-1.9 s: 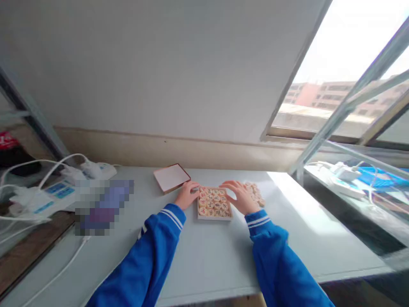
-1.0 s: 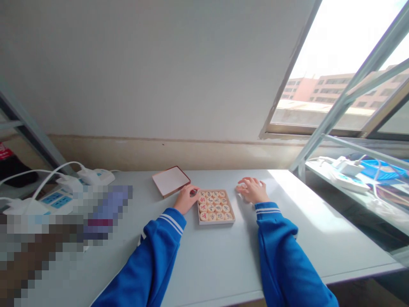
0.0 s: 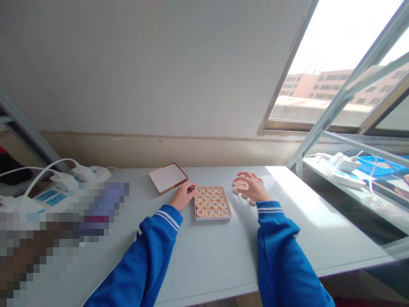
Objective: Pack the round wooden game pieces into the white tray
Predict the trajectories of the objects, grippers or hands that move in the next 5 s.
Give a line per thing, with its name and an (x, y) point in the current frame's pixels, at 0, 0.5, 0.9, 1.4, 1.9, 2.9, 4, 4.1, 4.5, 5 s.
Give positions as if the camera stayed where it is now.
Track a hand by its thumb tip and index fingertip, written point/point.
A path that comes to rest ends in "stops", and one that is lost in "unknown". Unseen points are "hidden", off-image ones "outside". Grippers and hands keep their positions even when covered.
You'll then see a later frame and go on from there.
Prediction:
white square tray: (212, 204) (212, 204) (212, 204) (212, 204) (209, 207) (205, 203) (203, 205) stops
round wooden game piece: hidden (207, 199) (237, 196) (237, 195) (237, 195) (237, 195) hidden hidden hidden hidden
round wooden game piece: hidden hidden hidden hidden hidden hidden (213, 192) (213, 192) (213, 192) (225, 186)
left hand: (195, 190)/(198, 187) (195, 189)/(198, 187) (196, 189)/(199, 187) (194, 189)/(198, 187) (193, 189)/(196, 188) (190, 187)/(191, 178) (187, 188)/(186, 188) stops
right hand: (236, 188)/(234, 183) (208, 203)/(206, 195) (239, 194)/(235, 189) (205, 212)/(195, 206) (201, 215)/(196, 209) (202, 198)/(203, 189) (209, 194)/(211, 189) (209, 194)/(211, 188) (211, 190)/(211, 188) (224, 185)/(222, 185)

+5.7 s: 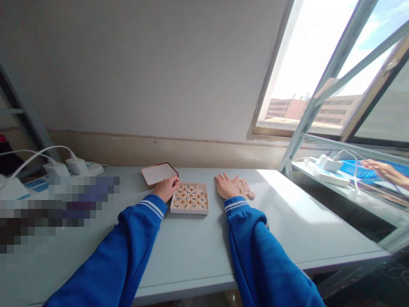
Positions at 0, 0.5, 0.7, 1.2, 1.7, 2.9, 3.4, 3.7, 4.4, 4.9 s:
round wooden game piece: (202, 194) (203, 193) (202, 194) (220, 191) (229, 188) hidden hidden hidden hidden hidden
round wooden game piece: (203, 200) (203, 200) (203, 200) (203, 200) (203, 200) (215, 185) (224, 186) (225, 190) hidden hidden
right hand: (220, 184)/(214, 179) (203, 189)/(202, 191) (199, 196)/(202, 193) (217, 184)/(219, 185) (226, 186)/(227, 182) (213, 187)/(213, 184) (222, 187)/(223, 186) (223, 186)/(224, 186) (207, 191)/(207, 191) (201, 202)/(201, 198)

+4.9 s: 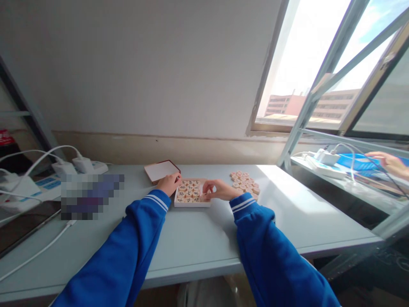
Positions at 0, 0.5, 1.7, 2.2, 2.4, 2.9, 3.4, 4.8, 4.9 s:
round wooden game piece: (205, 197) (222, 189) hidden hidden hidden hidden hidden hidden hidden
round wooden game piece: (197, 200) (197, 200) (199, 199) (203, 189) (215, 192) (230, 191) (237, 189) hidden hidden
round wooden game piece: hidden (196, 195) (196, 195) (196, 195) (196, 195) (196, 195) (196, 195) (233, 183) hidden
right hand: (203, 196)/(203, 192) (219, 188)/(220, 185) (201, 202)/(199, 199) (205, 191)/(203, 187) (215, 189)/(212, 190) (230, 191)/(227, 185) (203, 191)/(199, 186) (231, 180)/(228, 178) (223, 180)/(220, 175)

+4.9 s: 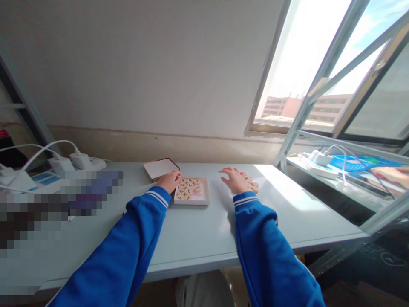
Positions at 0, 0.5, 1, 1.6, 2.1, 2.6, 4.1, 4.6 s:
round wooden game piece: (196, 187) (196, 188) (230, 178) hidden hidden hidden hidden hidden
right hand: (222, 178)/(219, 174) (198, 193)/(198, 187) (229, 172)/(230, 172) (230, 174)/(226, 172) (230, 168)/(228, 168) (232, 167)/(228, 167) (205, 184)/(201, 180) (197, 191)/(194, 184)

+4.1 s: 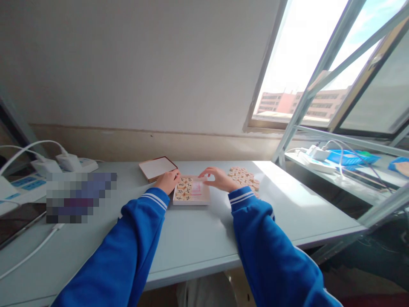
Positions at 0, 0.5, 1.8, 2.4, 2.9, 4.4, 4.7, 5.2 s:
round wooden game piece: hidden hidden (188, 185) (188, 185) (217, 174) hidden hidden hidden
round wooden game piece: hidden hidden hidden hidden (188, 193) (188, 193) (189, 191) (239, 197)
right hand: (205, 183)/(200, 178) (197, 190)/(193, 183) unknown

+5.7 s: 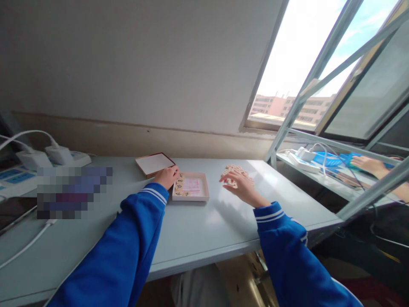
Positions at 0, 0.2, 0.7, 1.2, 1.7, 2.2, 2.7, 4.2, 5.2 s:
round wooden game piece: (185, 194) (188, 194) (229, 190) (243, 193) (241, 192) hidden hidden hidden hidden
round wooden game piece: hidden hidden (180, 177) (180, 177) (180, 177) (181, 178) (220, 186) hidden hidden
round wooden game piece: hidden hidden hidden hidden hidden hidden (180, 185) (180, 185) (261, 192)
right hand: (222, 186)/(219, 183) (193, 195)/(186, 191) (229, 193)/(229, 187) (245, 195)/(247, 196) (240, 190)/(241, 192) (183, 181)/(180, 176) (220, 187)/(220, 184) (193, 188)/(188, 181) (258, 193)/(259, 188)

